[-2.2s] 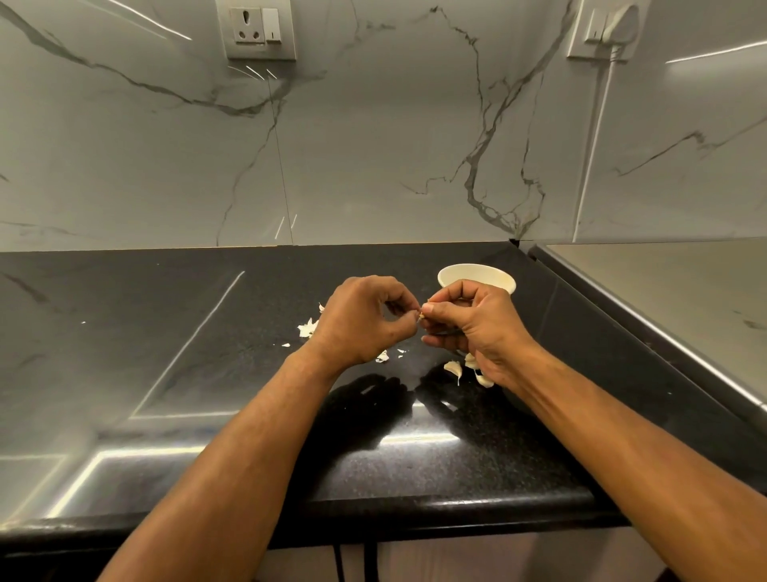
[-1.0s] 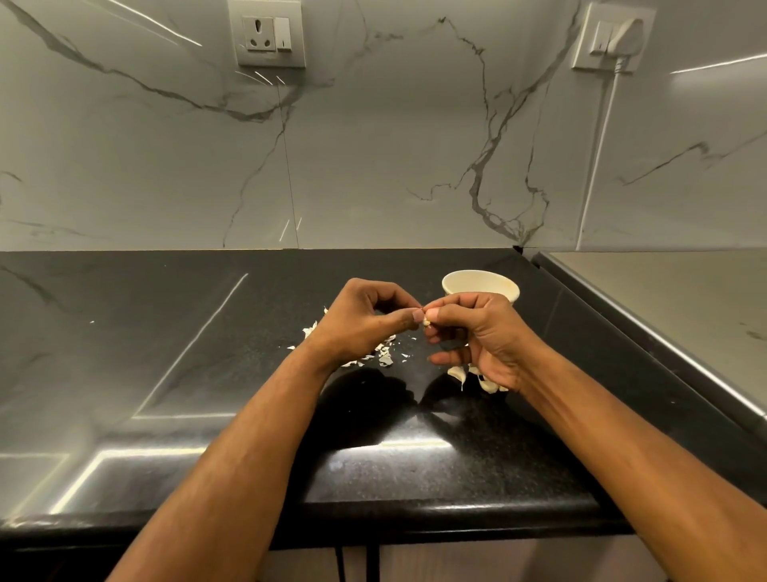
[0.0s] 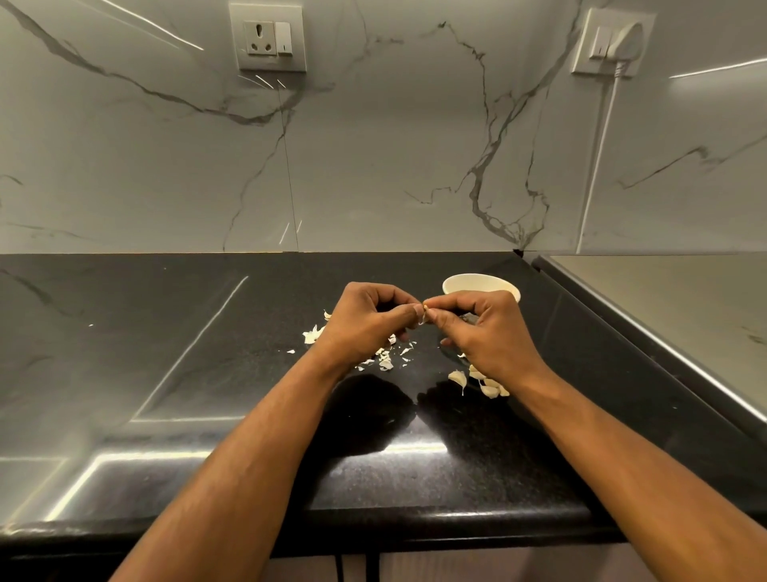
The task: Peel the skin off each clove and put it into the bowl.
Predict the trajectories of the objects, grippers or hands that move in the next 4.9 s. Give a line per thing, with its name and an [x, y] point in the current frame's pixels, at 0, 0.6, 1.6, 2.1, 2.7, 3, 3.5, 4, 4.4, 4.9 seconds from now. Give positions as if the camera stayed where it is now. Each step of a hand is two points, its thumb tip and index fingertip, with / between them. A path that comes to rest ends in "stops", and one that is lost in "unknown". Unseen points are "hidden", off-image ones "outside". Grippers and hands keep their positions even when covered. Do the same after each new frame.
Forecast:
small garlic clove: [424, 311] [417, 314] [435, 296] [433, 300] [431, 302] [432, 303] [428, 302] [446, 294] [435, 300] hidden
left hand: [420, 307]/[422, 313] [410, 316]/[414, 322] [433, 298]/[432, 311] [433, 304]/[434, 314] [422, 309]/[423, 314] [424, 311]/[423, 316] [422, 306]/[425, 311] [411, 312]/[408, 319] [366, 320]/[376, 317] [416, 315]/[417, 307]
right hand: [429, 312]/[421, 303] [421, 322]/[415, 309] [441, 294]/[438, 288] [439, 299]/[433, 296] [437, 299]/[434, 296] [438, 302]/[435, 299] [433, 303]/[425, 295] [452, 289]/[441, 291] [443, 299]/[435, 298] [488, 272]/[482, 270]

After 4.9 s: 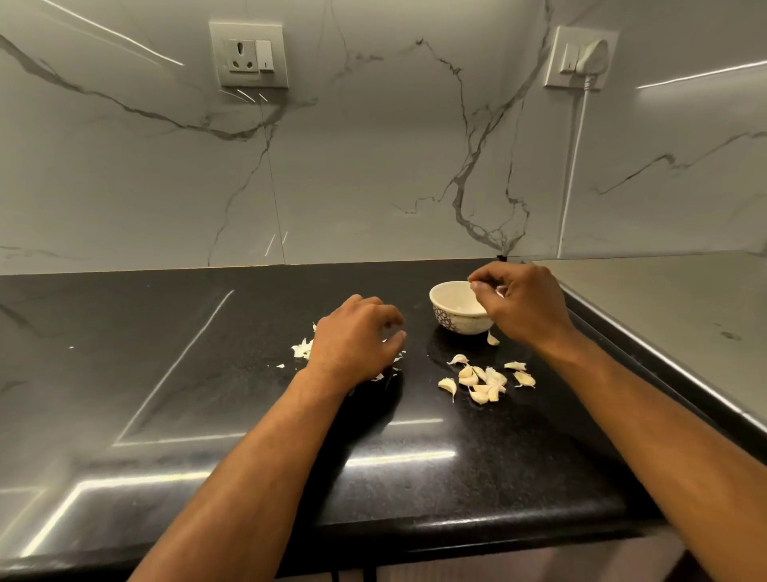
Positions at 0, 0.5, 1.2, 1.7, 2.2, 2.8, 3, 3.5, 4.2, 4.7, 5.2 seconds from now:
curved garlic clove: [447, 385] [447, 385] [447, 385] [444, 353] [427, 327] [434, 333] [434, 334] [432, 332] [435, 327] [452, 321] [440, 330]
left hand: [405, 325]/[405, 317] [423, 344]/[427, 332] [444, 374]/[449, 370] [437, 357]/[440, 356] [422, 326]/[424, 326] [427, 334]/[433, 339] [426, 337]/[432, 341] [422, 333]/[427, 339] [421, 329]/[425, 334] [406, 333]/[412, 343] [375, 340]/[382, 344]
right hand: [473, 280]/[467, 278] [483, 290]/[475, 285] [450, 367]/[452, 365] [443, 355]/[441, 350] [431, 332]/[427, 319] [433, 337]/[430, 324] [433, 339]/[432, 326] [430, 339]/[431, 328] [435, 335]/[436, 325] [454, 317]/[447, 312] [439, 331]/[440, 327]

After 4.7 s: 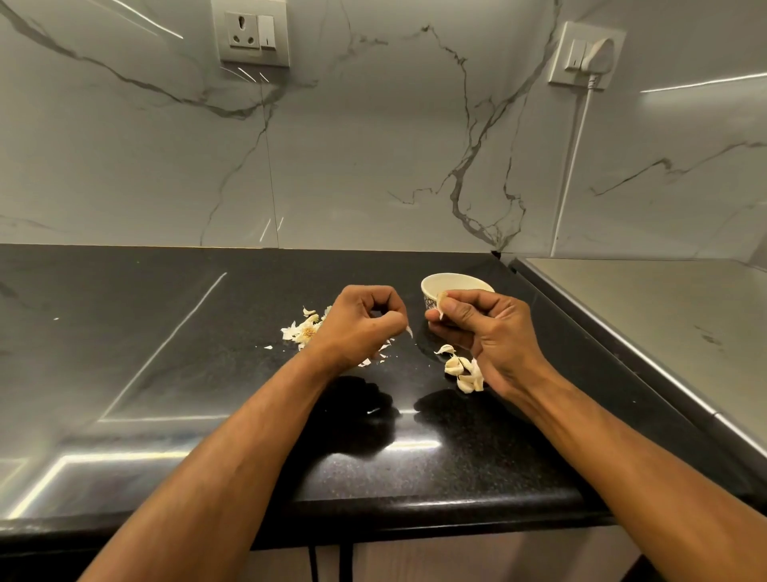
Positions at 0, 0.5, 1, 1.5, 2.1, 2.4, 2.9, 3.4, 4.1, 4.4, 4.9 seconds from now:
curved garlic clove: [440, 310] [427, 318] [421, 321] [416, 323] [413, 323] [419, 321] [420, 323] [423, 329] [432, 325] stops
left hand: [395, 321]/[400, 330] [364, 326]/[371, 330] [417, 322]/[421, 323] [409, 319]/[413, 328] [403, 326]/[411, 330] [410, 320]/[413, 327] [411, 318]/[415, 325] [415, 331]/[420, 333] [427, 321]/[426, 331] [396, 301]/[399, 310] [357, 318]/[362, 322]
right hand: [443, 307]/[436, 301] [428, 319]/[429, 315] [425, 323]/[423, 318] [419, 328]/[417, 320] [418, 330]/[417, 318] [425, 326]/[419, 317] [425, 324]/[421, 314] [423, 327]/[421, 319] [433, 317]/[432, 314] stops

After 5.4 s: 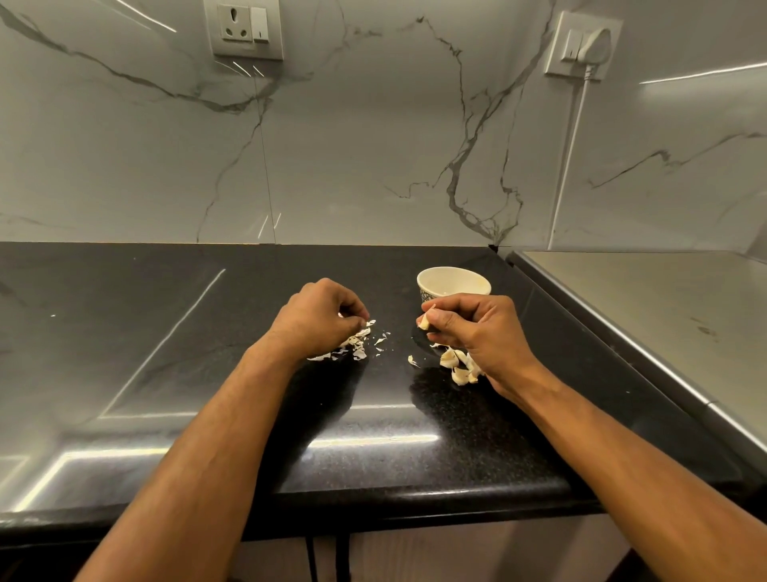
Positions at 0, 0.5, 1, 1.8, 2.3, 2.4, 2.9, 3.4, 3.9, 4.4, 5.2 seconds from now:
curved garlic clove: [424, 322] [423, 326] [414, 314] [419, 305] [417, 306] [417, 304] [429, 296] [437, 296] [427, 306] stops
left hand: [363, 321]/[371, 322] [420, 323]/[421, 318] [406, 310]/[409, 313] [405, 303]/[412, 311] [407, 304]/[413, 312] [408, 303]/[416, 308] [407, 299]/[409, 309] [367, 301]/[366, 304] [361, 308]/[351, 309] [423, 315]/[420, 311] [425, 318]/[420, 316]
right hand: [429, 312]/[423, 308] [421, 318]/[422, 317] [419, 323]/[417, 309] [424, 310]/[424, 302] [423, 313]/[425, 308] [425, 310]/[427, 304] [437, 305]/[433, 298] [441, 301]/[442, 297] [433, 310]/[432, 307] [427, 315]/[429, 306] [433, 308]/[431, 306]

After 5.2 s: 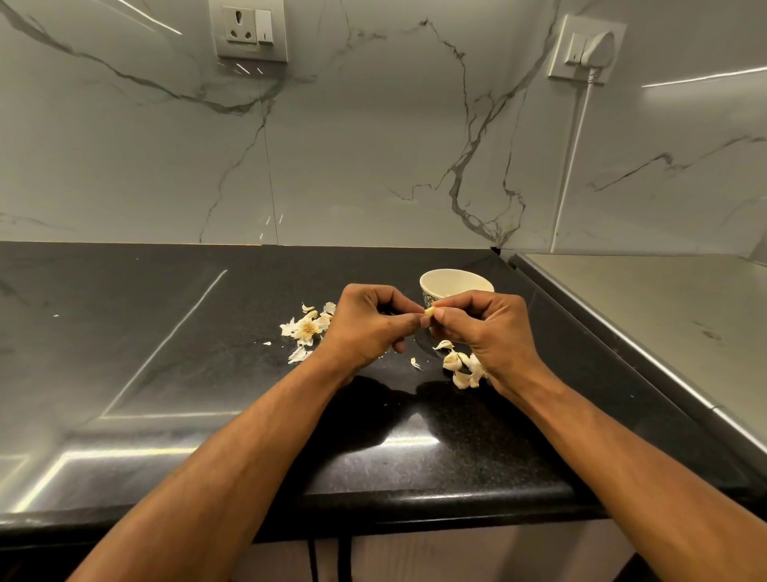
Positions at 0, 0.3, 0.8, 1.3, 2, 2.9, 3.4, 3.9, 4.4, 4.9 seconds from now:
curved garlic clove: [429, 312] [433, 315] [427, 306] [429, 311] [435, 309] [426, 310] [390, 277] [397, 289] [414, 303] [422, 308]
left hand: [429, 320]/[423, 318] [430, 322]/[426, 321] [425, 314]/[420, 312] [426, 316]/[421, 316] [431, 317]/[426, 316] [418, 315]/[428, 312] [387, 284]/[391, 281] [391, 294]/[398, 292] [421, 316]/[417, 308] [411, 306]/[418, 313]
right hand: [437, 310]/[435, 308] [435, 316]/[436, 316] [433, 313]/[434, 309] [435, 311]/[433, 310] [440, 309]/[440, 310] [435, 315]/[434, 321] [416, 329]/[408, 328] [400, 327]/[402, 322] [421, 307]/[413, 295] [425, 312]/[419, 297]

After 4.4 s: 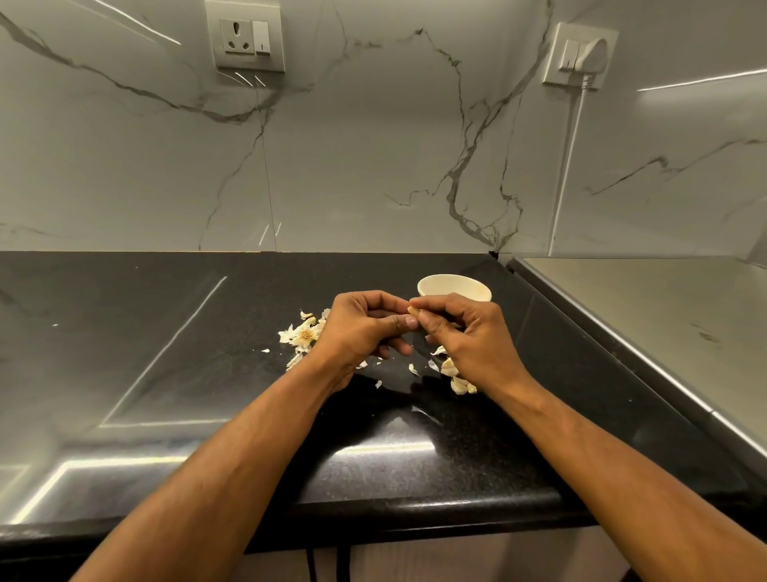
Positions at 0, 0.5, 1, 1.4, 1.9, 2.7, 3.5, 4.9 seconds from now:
curved garlic clove: [411, 310] [419, 314] [411, 328] [417, 321] [416, 325] [419, 314] [427, 310] [427, 321]
left hand: [418, 322]/[414, 314] [408, 312]/[415, 319] [400, 327]/[405, 332] [406, 313]/[411, 317] [410, 322]/[413, 325] [406, 312]/[408, 318] [394, 314]/[398, 314] [419, 317]/[421, 320]
right hand: [417, 313]/[409, 301] [422, 318]/[416, 303] [417, 331]/[412, 322] [421, 323]/[423, 321] [417, 332]/[415, 323] [425, 325]/[422, 311] [433, 315]/[427, 306] [423, 325]/[426, 313]

